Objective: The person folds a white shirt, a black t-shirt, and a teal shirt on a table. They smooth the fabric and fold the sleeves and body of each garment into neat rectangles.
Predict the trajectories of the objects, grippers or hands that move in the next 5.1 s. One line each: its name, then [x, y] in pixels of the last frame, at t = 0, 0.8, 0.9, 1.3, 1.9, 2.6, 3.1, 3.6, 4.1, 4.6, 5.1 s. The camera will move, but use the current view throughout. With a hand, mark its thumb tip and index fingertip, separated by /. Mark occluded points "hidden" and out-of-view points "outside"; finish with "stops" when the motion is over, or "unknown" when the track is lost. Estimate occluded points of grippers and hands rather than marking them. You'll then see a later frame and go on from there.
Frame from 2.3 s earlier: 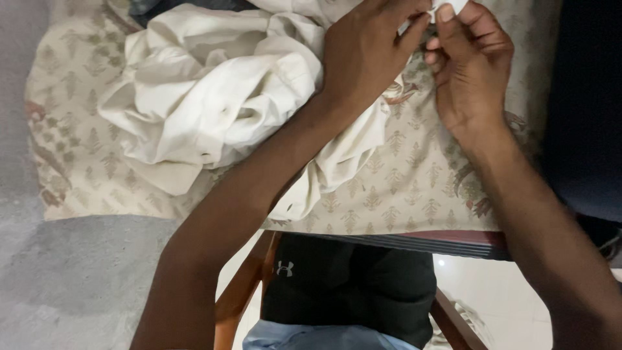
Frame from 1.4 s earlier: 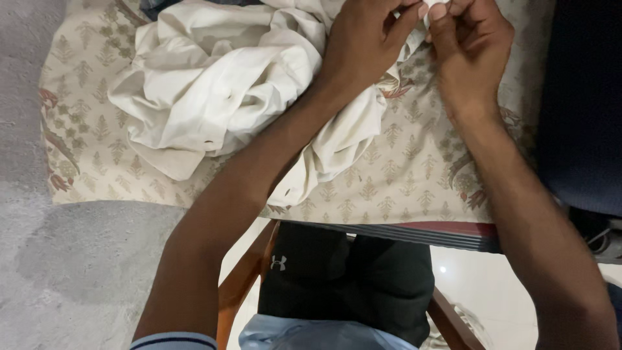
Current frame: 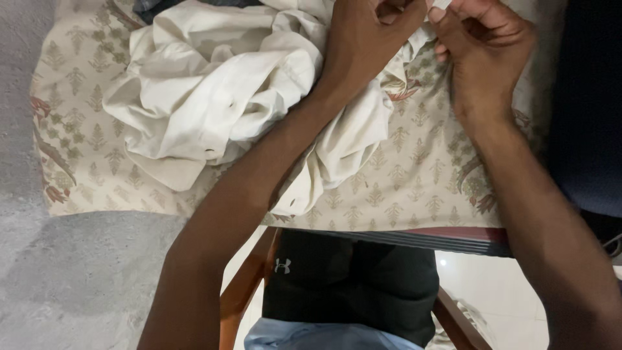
white button-up shirt: [260, 83] [260, 77] [259, 76] [253, 69] [256, 67] [249, 70] [257, 68] [260, 71] [258, 68] stops
left hand: outside/[415, 3] [425, 9]/[399, 15] [420, 3]/[404, 16] outside/[412, 5] [414, 1]/[406, 8] outside/[397, 15] outside/[403, 6] outside/[407, 7] outside outside outside
right hand: [441, 6]/[443, 8] [430, 8]/[432, 9] [428, 7]/[430, 12] [423, 19]/[425, 17] [420, 12]/[435, 7] [425, 5]/[423, 16] [421, 8]/[425, 15] [428, 9]/[432, 2] outside/[443, 2] outside/[439, 11] outside/[442, 11]

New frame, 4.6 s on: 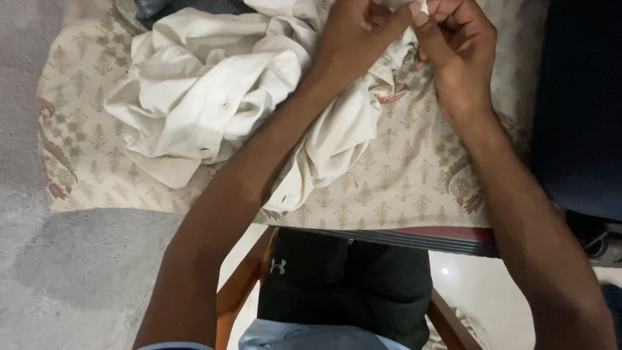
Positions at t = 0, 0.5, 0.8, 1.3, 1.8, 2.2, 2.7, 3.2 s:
left hand: [412, 10]/[400, 8] [407, 15]/[390, 16] [408, 13]/[394, 12] [414, 15]/[405, 27] [410, 19]/[399, 29] [401, 8]/[399, 16] [405, 7]/[395, 11] [399, 17]/[394, 5]
right hand: [421, 13]/[423, 27] [419, 11]/[426, 27] [425, 6]/[419, 20] [436, 7]/[432, 28] [417, 26]/[429, 26] [419, 17]/[425, 24] [416, 17]/[421, 21] [420, 21]/[421, 23]

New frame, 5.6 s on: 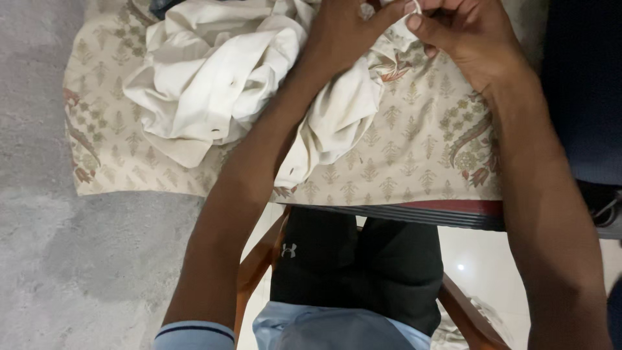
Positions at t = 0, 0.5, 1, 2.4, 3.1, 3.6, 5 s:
left hand: [405, 6]/[387, 4] [404, 16]/[399, 5] [403, 14]/[398, 2] [407, 4]/[407, 8] [405, 4]/outside [403, 6]/outside [407, 4]/outside
right hand: [413, 21]/[419, 16] [413, 15]/[423, 10] [411, 22]/[414, 15] [420, 21]/[420, 10] [420, 7]/[420, 10] [419, 12]/[418, 6] outside/[436, 2]

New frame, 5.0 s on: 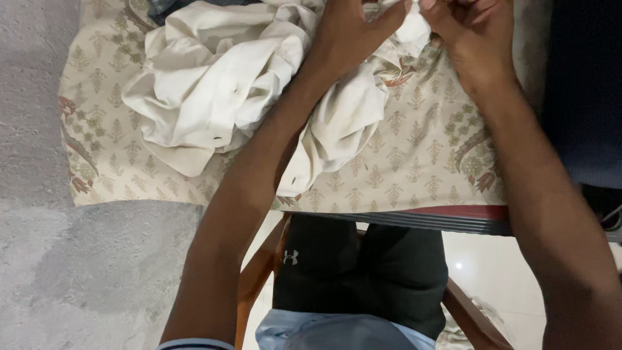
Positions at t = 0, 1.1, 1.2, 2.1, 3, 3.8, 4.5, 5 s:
white button-up shirt: [264, 73] [270, 77] [271, 75] [279, 67] [393, 18] outside outside outside
left hand: [404, 6]/outside [431, 21]/outside [419, 36]/outside outside outside [417, 31]/outside outside outside
right hand: [427, 0]/[432, 5] outside outside [416, 14]/outside [380, 90]/outside [443, 0]/outside [434, 102]/[574, 14] outside

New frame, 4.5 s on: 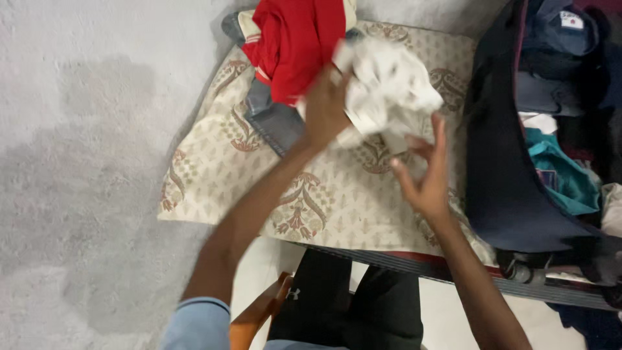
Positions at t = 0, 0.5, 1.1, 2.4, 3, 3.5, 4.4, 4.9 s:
white button-up shirt: [381, 86] [298, 20] [304, 18] [304, 18] hidden hidden hidden hidden
black printed t-shirt: [598, 95] [598, 95] [619, 150] [430, 156] [355, 168] [338, 176] [335, 159] [348, 168]
left hand: [355, 97]/[347, 62] [382, 33]/[376, 9] [536, 151]/[578, 124] [402, 153]/[395, 110] [285, 125]/[302, 125] [298, 148]/[280, 133] [390, 154]/[384, 148] [363, 128]/[359, 136]
right hand: [392, 161]/[439, 121] [578, 150]/[619, 125] [579, 167]/[606, 150] [472, 119]/[429, 109] [430, 130]/[420, 130] [410, 150]/[408, 146] [405, 152]/[407, 138] [403, 152]/[404, 142]

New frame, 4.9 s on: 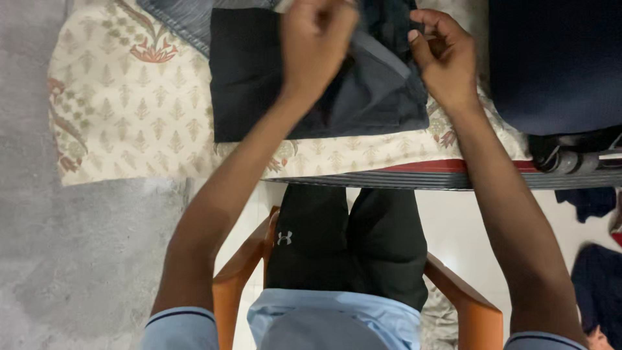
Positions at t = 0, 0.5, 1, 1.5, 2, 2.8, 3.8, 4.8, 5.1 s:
black printed t-shirt: [326, 83] [287, 69] [282, 75] [288, 74] [286, 86] [286, 83] [276, 90] [265, 97] [264, 102]
right hand: [412, 36]/[412, 18] [390, 58]/[407, 31] [405, 45]/[404, 39] [475, 15]/[461, 31] [488, 12]/[465, 23] outside [319, 96]/[318, 73] [356, 39]/[350, 21] [342, 37]/[342, 24]

